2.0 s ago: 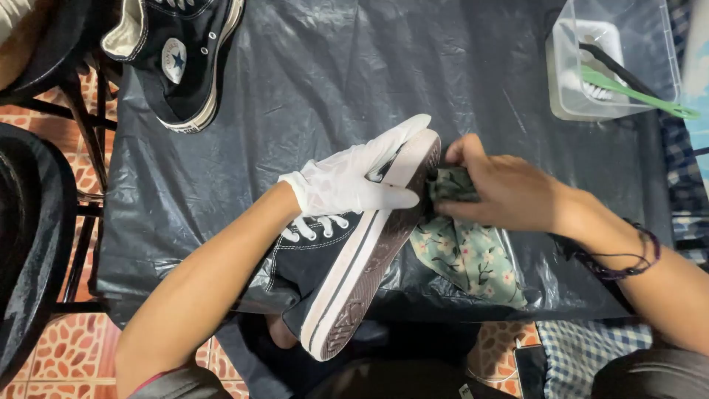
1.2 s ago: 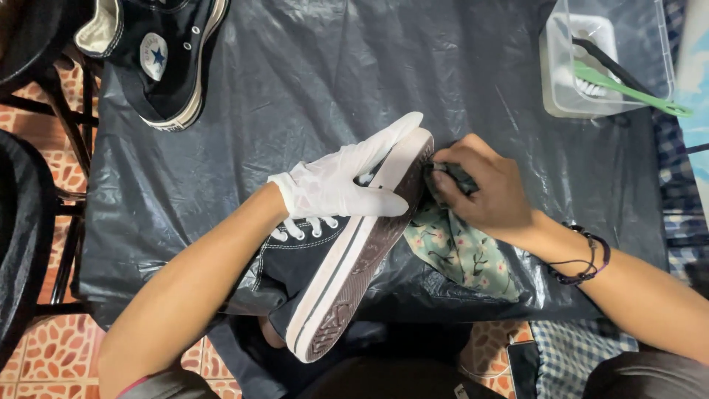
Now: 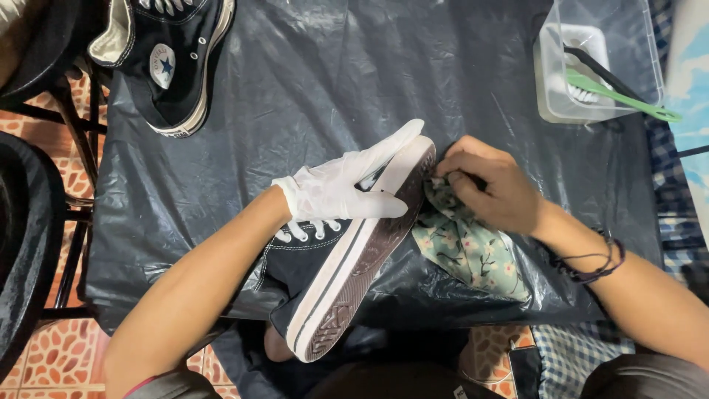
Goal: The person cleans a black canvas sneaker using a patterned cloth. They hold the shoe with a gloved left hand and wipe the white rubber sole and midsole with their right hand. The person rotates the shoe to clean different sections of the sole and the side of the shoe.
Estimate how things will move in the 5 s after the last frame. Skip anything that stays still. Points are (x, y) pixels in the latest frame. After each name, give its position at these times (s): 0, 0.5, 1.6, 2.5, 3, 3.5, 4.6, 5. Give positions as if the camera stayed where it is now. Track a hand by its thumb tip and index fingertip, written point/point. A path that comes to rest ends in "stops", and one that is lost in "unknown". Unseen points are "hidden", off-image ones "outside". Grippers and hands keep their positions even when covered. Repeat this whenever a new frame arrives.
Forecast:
green floral cloth: (465, 242) (465, 232) (462, 250) (463, 251) (464, 250) (465, 249) (470, 256) (468, 258)
left hand: (392, 212)/(412, 127) (391, 207)/(405, 124) (401, 206)/(410, 121) (414, 211)/(407, 124) (406, 216)/(416, 128) (399, 213)/(416, 127) stops
right hand: (451, 170)/(435, 172) (449, 180)/(450, 164) (431, 198)/(434, 187) (427, 185)/(427, 191) (430, 184)/(431, 188) (437, 175)/(438, 184) (435, 201)/(442, 186) (429, 201)/(441, 194)

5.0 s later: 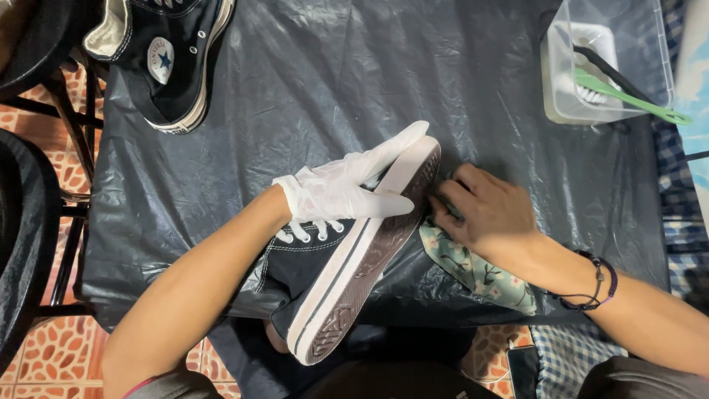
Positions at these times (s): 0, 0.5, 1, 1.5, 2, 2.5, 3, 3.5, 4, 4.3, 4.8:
green floral cloth: (472, 262) (473, 262) (476, 260) (477, 263) (474, 266) (476, 264) (472, 270) (468, 274) (464, 278) (461, 281) (451, 284)
right hand: (433, 203)/(445, 196) (433, 205)/(445, 201) (432, 207)/(442, 208) (428, 215)/(439, 213) (422, 224)/(436, 225) (433, 208)/(443, 205) (422, 230)/(436, 220) (420, 243)/(427, 229) (412, 248)/(420, 235) (409, 252)/(413, 240) (406, 259)/(408, 248)

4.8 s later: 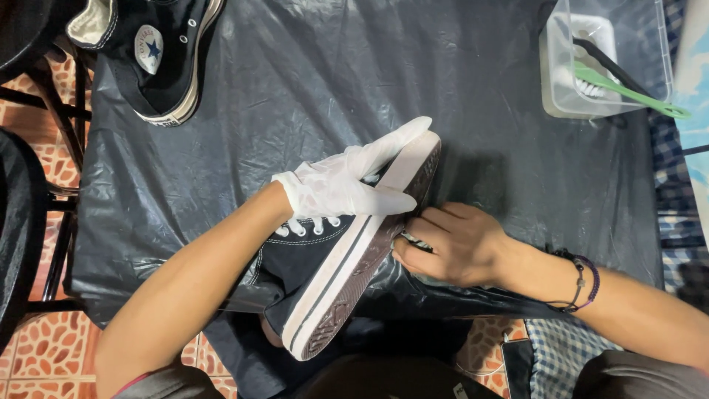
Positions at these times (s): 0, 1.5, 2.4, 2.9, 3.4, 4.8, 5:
green floral cloth: (448, 279) (452, 283) (449, 284) (467, 274) (466, 274) (456, 285) (459, 279)
right hand: (402, 254)/(404, 243) (404, 243)/(417, 237) (404, 243)/(419, 240) (415, 221)/(432, 216) (419, 227)/(435, 219) (416, 244)/(424, 240) (421, 227)/(434, 228)

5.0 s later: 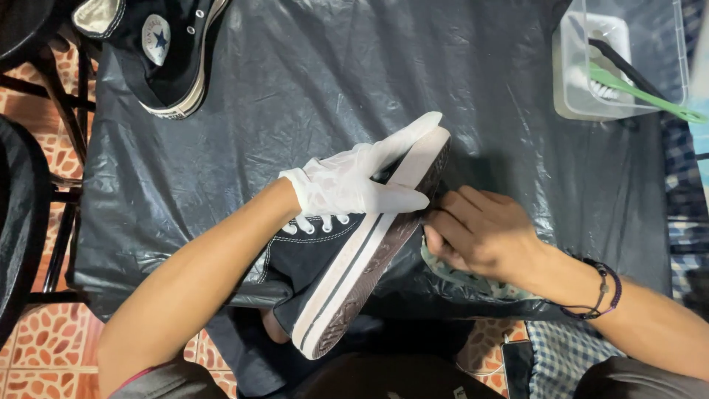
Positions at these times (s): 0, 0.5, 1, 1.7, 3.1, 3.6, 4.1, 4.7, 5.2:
green floral cloth: (468, 279) (464, 285) (457, 285) (456, 284) (456, 282) (475, 269) (471, 276) (468, 255) (470, 257)
right hand: (430, 226)/(442, 227) (423, 244)/(425, 234) (425, 249)/(434, 237) (421, 235)/(428, 227) (425, 244)/(427, 233) (439, 217)/(441, 204) (430, 233)/(426, 222) (443, 190)/(442, 179) (443, 187)/(445, 180)

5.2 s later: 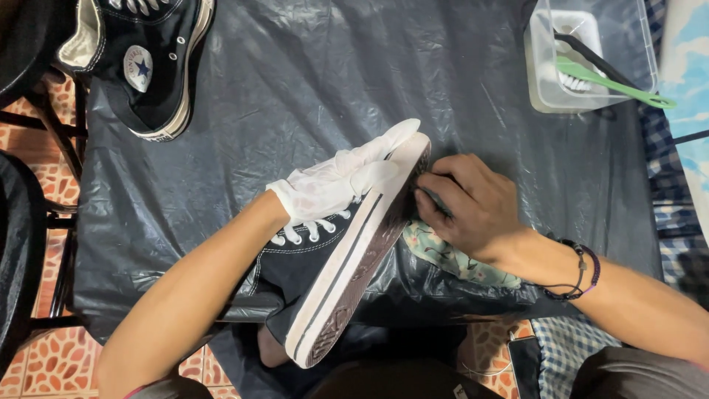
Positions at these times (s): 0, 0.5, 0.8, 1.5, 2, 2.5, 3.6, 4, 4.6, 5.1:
green floral cloth: (450, 255) (453, 256) (452, 252) (455, 256) (456, 255) (454, 252) (455, 246) (435, 232) (464, 241) (471, 231)
left hand: (387, 178)/(401, 124) (387, 177)/(401, 123) (389, 177)/(405, 123) (389, 178)/(405, 125) (391, 181)/(407, 129) (393, 181)/(409, 130) (397, 178)/(413, 128) (396, 180)/(413, 129) (399, 181)/(413, 127) (403, 183)/(415, 137)
right hand: (419, 188)/(420, 181) (421, 187)/(424, 183) (423, 187)/(424, 178) (417, 199)/(419, 196) (416, 198)/(419, 195) (415, 194)/(418, 189) (418, 198)/(421, 191) (414, 202)/(412, 195) (421, 201)/(423, 182) (441, 200)/(440, 172)

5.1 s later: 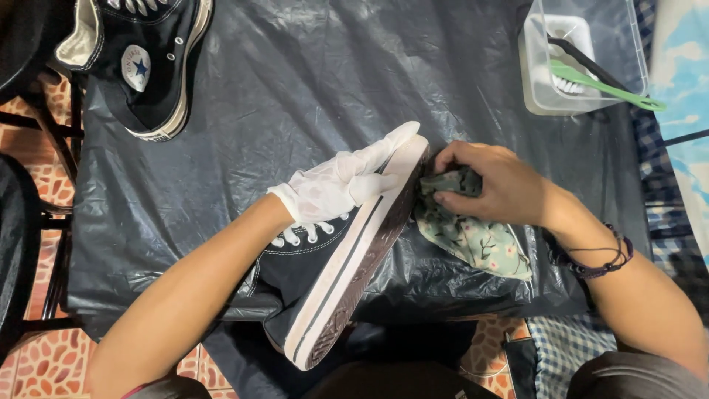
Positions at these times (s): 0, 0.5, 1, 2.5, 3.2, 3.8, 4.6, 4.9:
green floral cloth: (470, 228) (447, 243) (447, 176) (448, 169) (446, 175) (470, 210) (476, 218) (477, 218)
left hand: (403, 180)/(415, 135) (399, 177)/(410, 129) (401, 184)/(410, 133) (413, 195)/(413, 128) (419, 201)/(419, 124) (406, 210)/(411, 124) (392, 204)/(405, 136) (382, 192)/(402, 135)
right hand: (440, 198)/(439, 170) (431, 202)/(425, 192) (434, 193)/(422, 186) (438, 183)/(427, 182) (432, 189)/(422, 190) (450, 156)/(463, 142) (442, 162)/(446, 155) (437, 166)/(450, 151)

